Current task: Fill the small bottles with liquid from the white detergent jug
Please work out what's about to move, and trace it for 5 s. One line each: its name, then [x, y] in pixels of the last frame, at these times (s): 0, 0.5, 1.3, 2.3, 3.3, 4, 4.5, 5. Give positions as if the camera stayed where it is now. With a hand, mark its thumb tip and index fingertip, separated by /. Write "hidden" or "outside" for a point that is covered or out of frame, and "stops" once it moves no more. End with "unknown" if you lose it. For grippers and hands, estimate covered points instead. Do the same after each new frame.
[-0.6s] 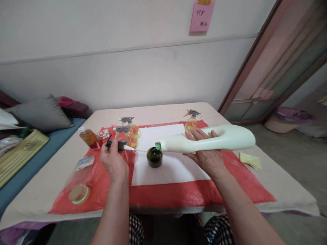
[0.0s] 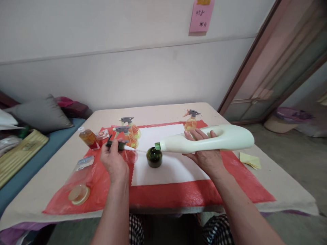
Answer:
white detergent jug: [207, 140] [207, 139] [207, 139] [206, 140] [167, 131] stops
dark green bottle: [154, 157] [154, 157] [154, 157] [154, 157] [154, 157] [156, 154] [158, 151] [159, 159]
black pump head with tube: [117, 145] [117, 145] [117, 145] [116, 145] [142, 139] [153, 143] [144, 137] [143, 140]
left hand: [116, 138]/[115, 141] [116, 138]/[116, 141] [117, 138]/[115, 141] [115, 138]/[115, 141] [145, 136]/[143, 136] [160, 143]/[158, 143] [147, 134]/[146, 136] [147, 136]/[146, 135]
right hand: [184, 148]/[185, 131] [184, 148]/[185, 130] [184, 148]/[183, 131] [184, 148]/[185, 131] [168, 134]/[170, 131] unknown

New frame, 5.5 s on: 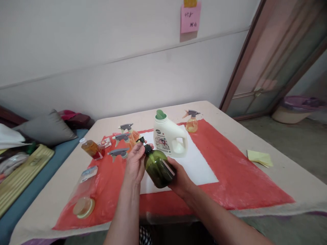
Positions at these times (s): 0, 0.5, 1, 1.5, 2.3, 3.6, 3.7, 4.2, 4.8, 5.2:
dark green bottle: [160, 169] [161, 170] [161, 171] [158, 169] [167, 181] [205, 123] stops
black pump head with tube: [145, 145] [147, 145] [146, 145] [142, 144] [151, 151] [209, 112] stops
clear pink bottle: [131, 162] [131, 162] [131, 162] [131, 162] [131, 162] [131, 162] [131, 162] [133, 163] [134, 164] [158, 165]
grey trigger spray head with tube: [119, 154] [119, 154] [119, 154] [119, 154] [119, 154] [119, 154] [119, 154] [119, 154] [120, 151] [131, 145]
left hand: [146, 146]/[143, 144] [147, 146]/[148, 144] [149, 148]/[148, 146] [149, 147]/[145, 145] [156, 155]/[155, 148] [154, 147]/[154, 147] [157, 151]/[158, 150] [126, 150]/[129, 153] [130, 149]/[126, 155] [139, 146]/[144, 146]
right hand: [167, 156]/[157, 160] [166, 157]/[154, 168] [167, 157]/[154, 168] [162, 162]/[160, 162] [174, 186]/[161, 169] [212, 124]/[218, 121] [207, 128]/[215, 124] [181, 147]/[185, 144] [172, 155]/[172, 155] [169, 154]/[157, 163]

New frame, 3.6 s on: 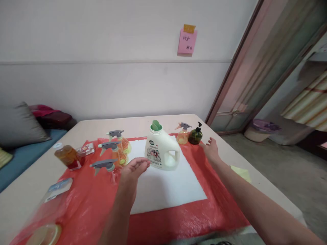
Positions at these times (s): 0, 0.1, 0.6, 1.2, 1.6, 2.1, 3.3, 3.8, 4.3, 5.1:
white detergent jug: [160, 148] [160, 148] [160, 148] [160, 148] [160, 148] [160, 148] [160, 148] [160, 148] [160, 148] [177, 146]
clear pink bottle: [117, 176] [117, 176] [119, 177] [121, 178] [151, 183] [152, 187] [160, 176] [145, 181] stops
grey trigger spray head with tube: [104, 165] [104, 165] [104, 165] [105, 162] [122, 158] [122, 157] [85, 167] [82, 168] [86, 166] [87, 168]
left hand: [147, 161]/[146, 160] [150, 165]/[150, 164] [114, 164]/[117, 167] [117, 161]/[112, 167] [131, 161]/[136, 159] [129, 158]/[135, 159] [91, 159]/[103, 159] [88, 161]/[100, 161] [92, 159]/[103, 161] [93, 161]/[104, 161]
right hand: [201, 138]/[206, 136] [198, 142]/[204, 139] [174, 162]/[178, 157] [165, 171]/[165, 170] [163, 170]/[148, 179] [167, 173]/[156, 171] [162, 191]/[160, 172] [145, 192]/[146, 174] [162, 162]/[163, 157] [171, 152]/[178, 135]

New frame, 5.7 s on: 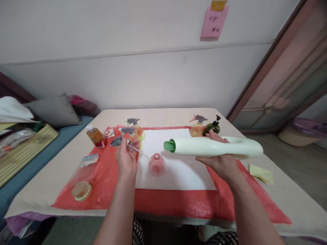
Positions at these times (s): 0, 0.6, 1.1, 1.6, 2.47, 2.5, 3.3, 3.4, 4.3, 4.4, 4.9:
right hand: [196, 155]/[210, 131] [191, 154]/[197, 135] [190, 154]/[194, 136] [190, 153]/[191, 136] [191, 152]/[190, 135] [191, 152]/[190, 135] [192, 151]/[191, 136] stops

